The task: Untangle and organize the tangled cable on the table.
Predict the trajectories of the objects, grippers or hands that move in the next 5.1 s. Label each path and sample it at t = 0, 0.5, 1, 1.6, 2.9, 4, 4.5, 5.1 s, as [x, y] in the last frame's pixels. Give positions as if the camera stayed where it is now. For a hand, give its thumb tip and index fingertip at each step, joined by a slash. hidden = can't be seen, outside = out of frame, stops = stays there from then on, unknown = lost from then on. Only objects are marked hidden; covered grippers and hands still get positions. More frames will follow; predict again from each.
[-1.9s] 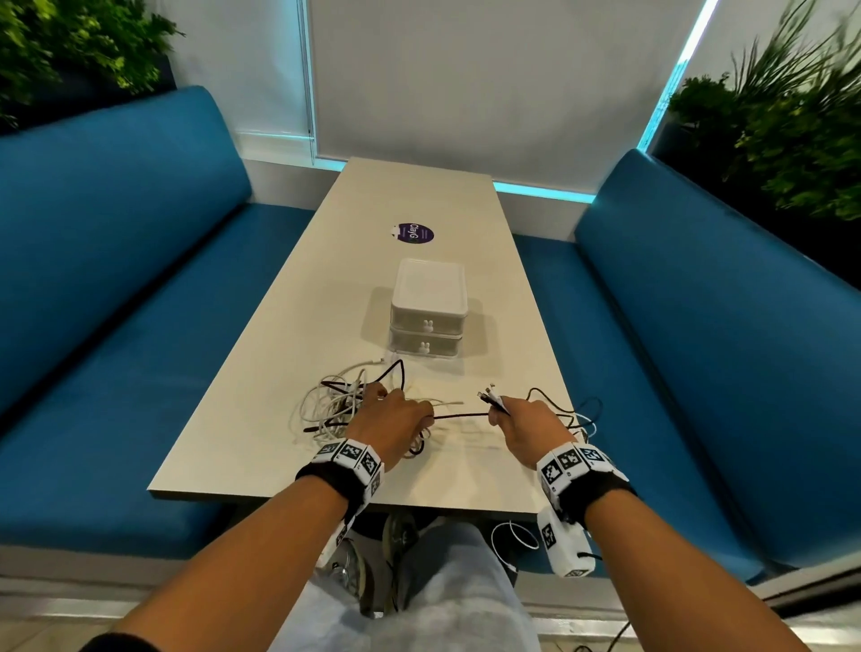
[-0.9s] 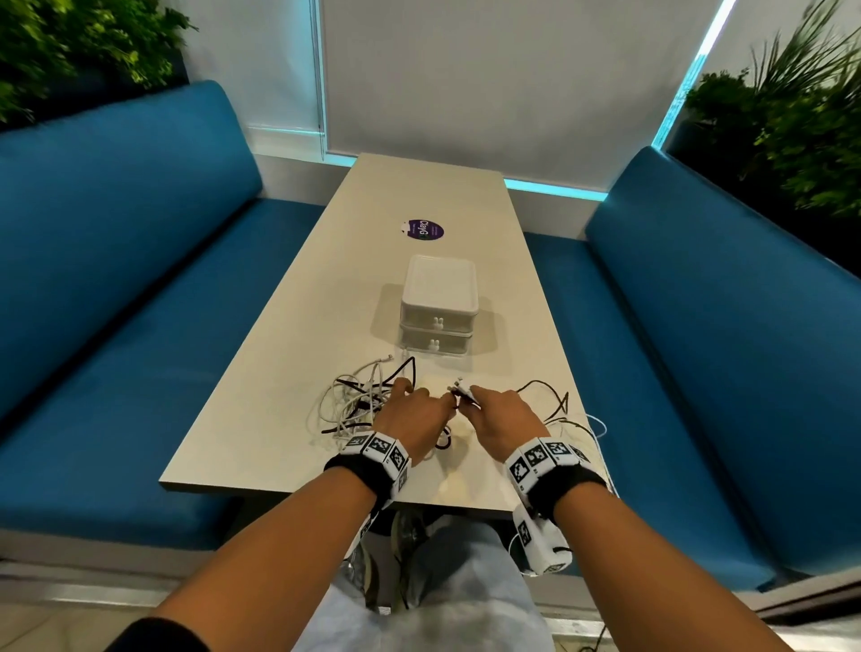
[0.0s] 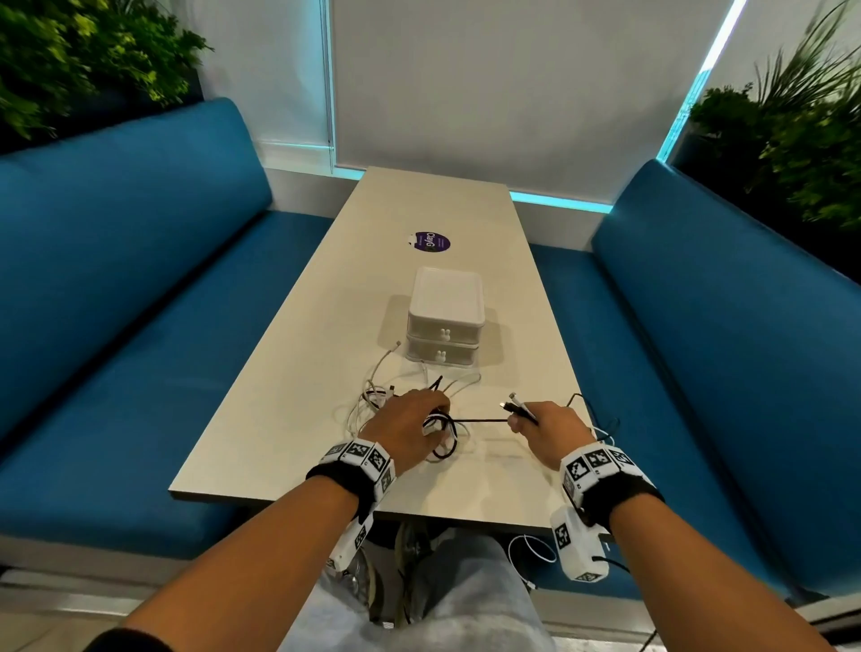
tangled pile of black and white cables: [404, 407] [427, 415] [401, 402] [386, 404] [370, 407] [393, 430] [397, 429] [400, 414]
bunch of black and white cables with plugs aligned: [525, 414] [535, 415] [516, 411] [550, 414] [578, 416] [442, 388] [434, 414] [458, 387]
left hand: [447, 431]/[448, 412] [413, 402]/[421, 407] [461, 436]/[473, 427] [440, 423]/[448, 424] [427, 430]/[437, 427] [354, 384]/[357, 377] [355, 386]/[361, 383] [408, 314]/[412, 312]
right hand: [513, 417]/[516, 426] [528, 421]/[524, 433] [503, 415]/[507, 428] [545, 417]/[543, 429] [579, 419]/[580, 435] [441, 393]/[434, 399] [430, 415]/[429, 426] [456, 392]/[457, 402]

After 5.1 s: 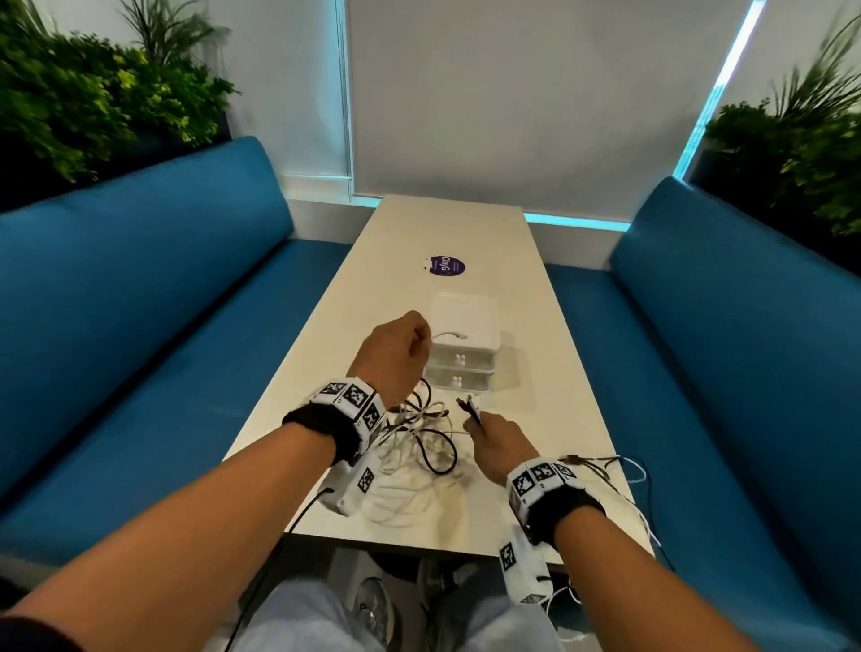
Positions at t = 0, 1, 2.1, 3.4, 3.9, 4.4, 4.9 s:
tangled pile of black and white cables: [414, 444] [383, 438] [378, 432] [374, 437] [374, 439] [359, 429] [369, 431]
bunch of black and white cables with plugs aligned: [474, 414] [539, 422] [502, 446] [559, 424] [491, 414] [501, 420] [517, 416]
left hand: [421, 342]/[426, 341] [476, 443]/[474, 447] [434, 467]/[434, 466] [419, 446]/[419, 449] [450, 441]/[441, 433] [442, 440]/[437, 441] [447, 434]/[452, 440]
right hand: [471, 420]/[473, 429] [534, 428]/[529, 443] [504, 454]/[514, 458] [559, 431]/[560, 435] [485, 418]/[482, 421] [501, 432]/[500, 441] [516, 422]/[517, 433]

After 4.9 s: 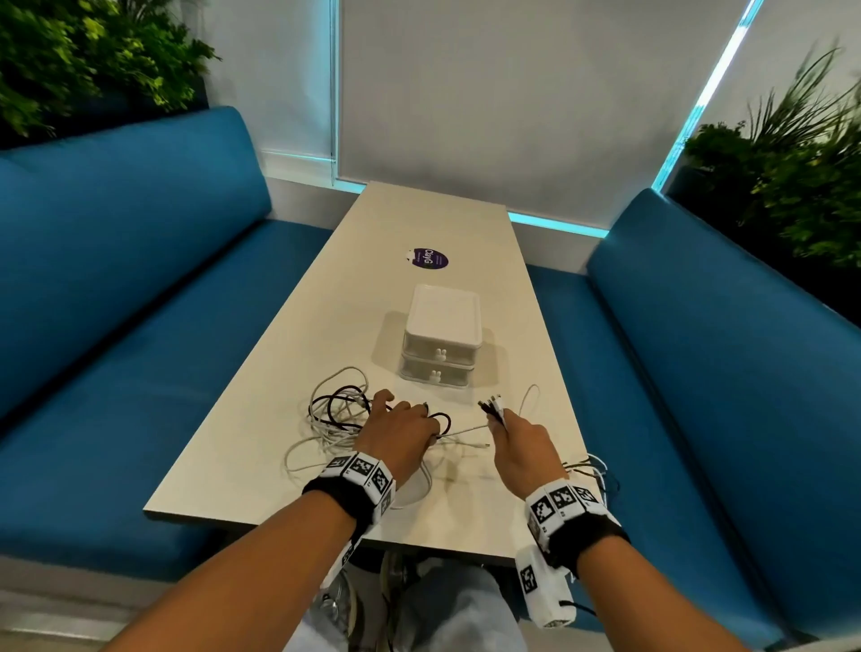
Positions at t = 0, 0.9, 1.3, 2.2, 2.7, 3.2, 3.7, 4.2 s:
tangled pile of black and white cables: [344, 422] [325, 423] [336, 423] [342, 432] [348, 435] [348, 435] [346, 436] [344, 444]
bunch of black and white cables with plugs aligned: [496, 413] [515, 411] [464, 410] [506, 428] [462, 427] [466, 417] [470, 417] [488, 418]
left hand: [425, 429]/[429, 435] [388, 443]/[405, 429] [431, 432]/[421, 437] [421, 436]/[416, 436] [416, 441]/[434, 426] [448, 438]/[442, 434] [429, 437]/[426, 438] [405, 445]/[420, 439]
right hand: [495, 420]/[495, 430] [511, 421]/[512, 423] [460, 422]/[459, 402] [509, 434]/[510, 436] [459, 436]/[450, 423] [453, 428]/[449, 427] [463, 429]/[461, 427] [483, 430]/[485, 429]

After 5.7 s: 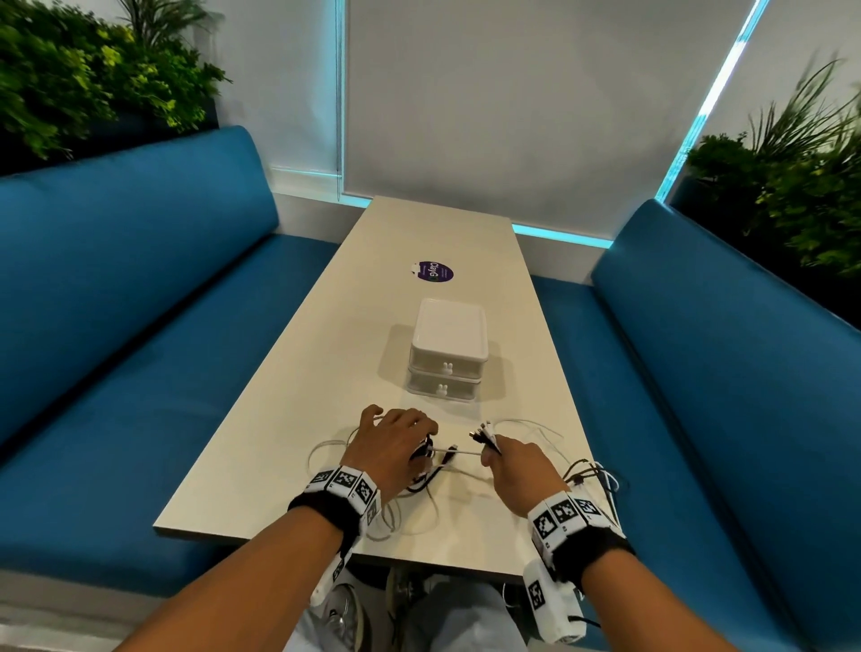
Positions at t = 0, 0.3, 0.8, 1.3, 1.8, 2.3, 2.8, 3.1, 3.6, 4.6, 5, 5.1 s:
tangled pile of black and white cables: [397, 470] [403, 476] [415, 473] [417, 461] [387, 455] [368, 438] stops
bunch of black and white cables with plugs aligned: [488, 438] [482, 424] [490, 413] [495, 419] [579, 436] [531, 474] [571, 463] [556, 427] [507, 412] [476, 452] [530, 446] [537, 448]
left hand: [429, 452]/[437, 429] [413, 444]/[421, 435] [417, 443]/[438, 427] [407, 416]/[408, 404] [353, 413]/[361, 397] [470, 456]/[477, 442] [455, 463]/[456, 467] [464, 435]/[459, 438] [472, 450]/[468, 450] [447, 467]/[433, 475] [454, 458]/[444, 465] [453, 465]/[442, 472]
right hand: [494, 454]/[485, 465] [486, 438]/[479, 448] [491, 424]/[486, 436] [498, 430]/[490, 445] [588, 453]/[582, 459] [542, 480]/[528, 466] [577, 469]/[574, 480] [557, 435]/[548, 447] [506, 421]/[500, 430] [479, 463]/[482, 471] [546, 464]/[546, 460] [551, 467]/[550, 462]

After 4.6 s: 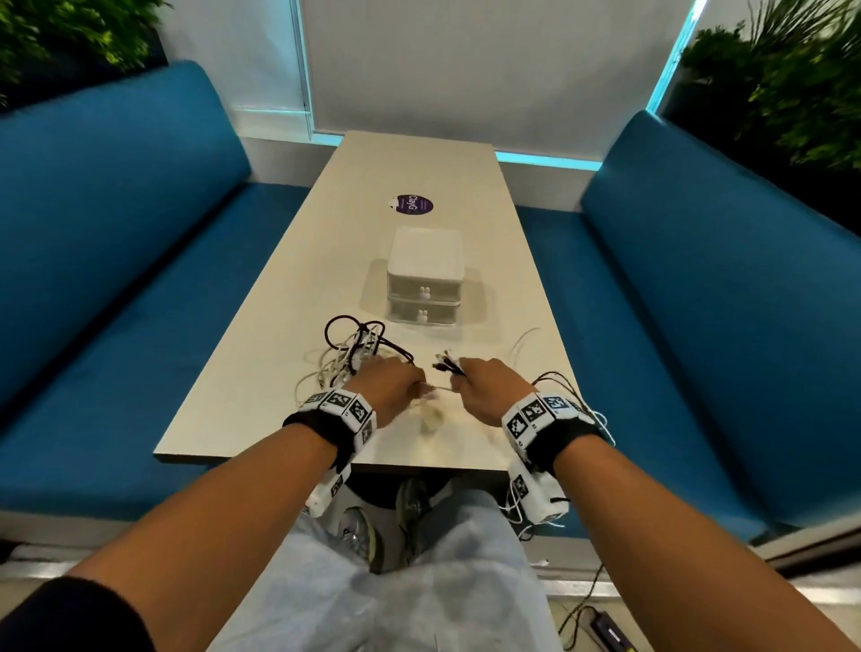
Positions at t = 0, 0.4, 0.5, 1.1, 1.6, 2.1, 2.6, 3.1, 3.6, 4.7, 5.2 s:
bunch of black and white cables with plugs aligned: [453, 366] [507, 358] [513, 359] [469, 366] [487, 339] [512, 352] [464, 350] [522, 368] [476, 337] [479, 353] [451, 371]
left hand: [427, 383]/[415, 392] [432, 373]/[425, 382] [432, 380]/[424, 388] [436, 375]/[431, 383] [439, 374]/[428, 379] [417, 374]/[411, 383] [437, 371]/[425, 382] [413, 373]/[402, 384] [430, 380]/[416, 395] [367, 343]/[394, 337] [394, 409]/[397, 403]
right hand: [456, 375]/[460, 384] [521, 372]/[522, 370] [526, 374]/[527, 371] [475, 378]/[471, 390] [484, 349]/[481, 353] [516, 367]/[515, 370] [466, 361]/[468, 364] [524, 377]/[521, 382] [477, 349]/[477, 352] [481, 367]/[475, 373] [456, 388]/[445, 401]

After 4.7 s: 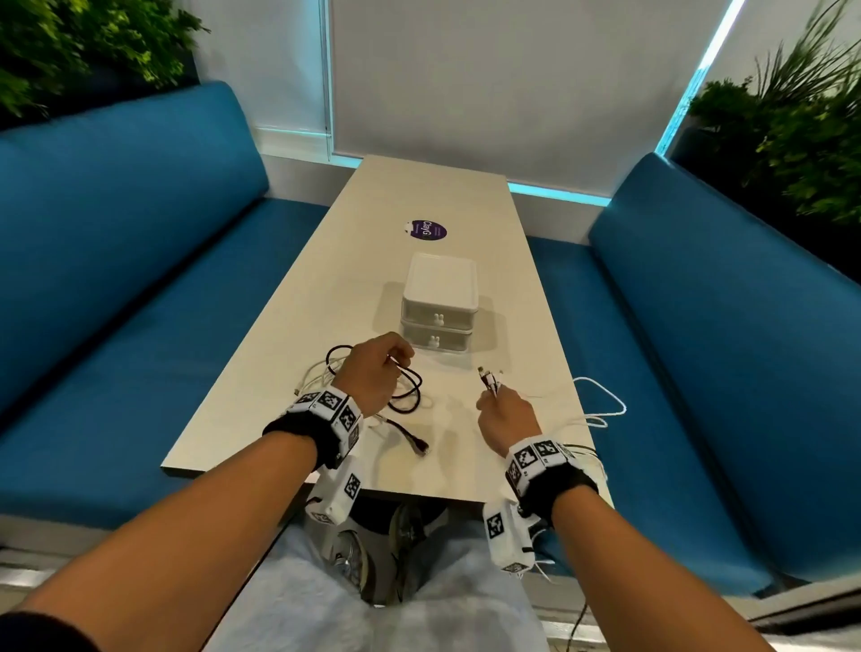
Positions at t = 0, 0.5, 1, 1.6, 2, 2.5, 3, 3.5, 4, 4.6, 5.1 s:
tangled pile of black and white cables: [366, 382] [356, 380] [361, 383] [361, 383] [356, 385] [361, 399] [364, 397] [356, 404] [375, 399] [366, 391] [379, 391]
bunch of black and white cables with plugs aligned: [491, 383] [463, 400] [482, 386] [465, 386] [515, 387] [462, 382] [472, 416] [494, 375] [462, 391] [521, 365] [460, 385]
left hand: [382, 366]/[409, 362] [404, 435]/[406, 429] [417, 412]/[427, 410] [449, 423]/[455, 433] [429, 402]/[422, 413] [433, 418]/[427, 425] [417, 418]/[413, 424] [420, 410]/[417, 419] [433, 403]/[423, 406] [421, 404]/[422, 405] [431, 397]/[436, 399]
right hand: [493, 397]/[486, 403] [467, 417]/[455, 429] [477, 399]/[465, 408] [456, 395]/[458, 412] [518, 401]/[519, 410] [457, 390]/[456, 416] [472, 423]/[483, 428] [490, 385]/[496, 398] [460, 400]/[469, 404] [523, 381]/[526, 388] [456, 398]/[459, 403]

